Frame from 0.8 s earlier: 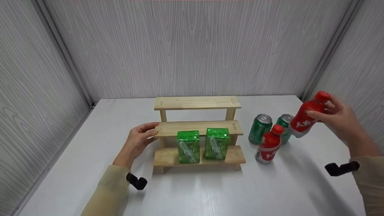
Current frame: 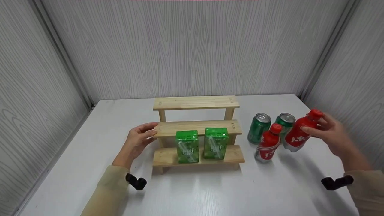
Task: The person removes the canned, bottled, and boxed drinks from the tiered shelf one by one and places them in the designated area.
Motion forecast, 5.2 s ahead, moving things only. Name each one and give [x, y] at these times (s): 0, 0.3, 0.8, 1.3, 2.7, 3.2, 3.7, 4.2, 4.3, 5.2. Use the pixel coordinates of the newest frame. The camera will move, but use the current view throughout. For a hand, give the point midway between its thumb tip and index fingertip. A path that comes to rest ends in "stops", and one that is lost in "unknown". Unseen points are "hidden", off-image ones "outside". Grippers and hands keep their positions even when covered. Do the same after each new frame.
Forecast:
red drink bottle: [301, 132] [299, 137] [295, 143] stops
right hand: [302, 117] [300, 122] [296, 129] [295, 131] [316, 116] [296, 114] [258, 120] [233, 129] [230, 129] [219, 133]

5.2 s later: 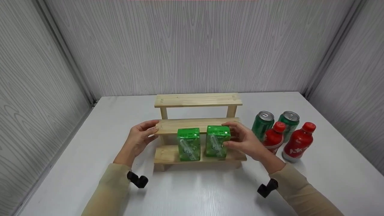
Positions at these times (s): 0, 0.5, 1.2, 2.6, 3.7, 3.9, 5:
green drink carton: [218, 142] [219, 142] [230, 146] [267, 161] [277, 170] stops
right hand: [221, 131] [222, 131] [233, 135] [270, 148] [283, 158] [285, 158] [289, 141]

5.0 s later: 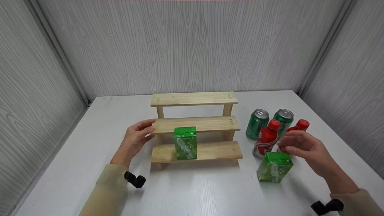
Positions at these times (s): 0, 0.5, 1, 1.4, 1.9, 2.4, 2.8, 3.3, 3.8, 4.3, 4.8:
green drink carton: [185, 143] [185, 143] [185, 143] [185, 143] [185, 143] [185, 143] [186, 143] [187, 145] [195, 145] [213, 137] [230, 133]
right hand: [283, 138] [270, 129] [246, 127] [222, 130] [203, 131] [192, 133] [190, 134] [191, 136] [200, 135] [217, 127] [236, 123]

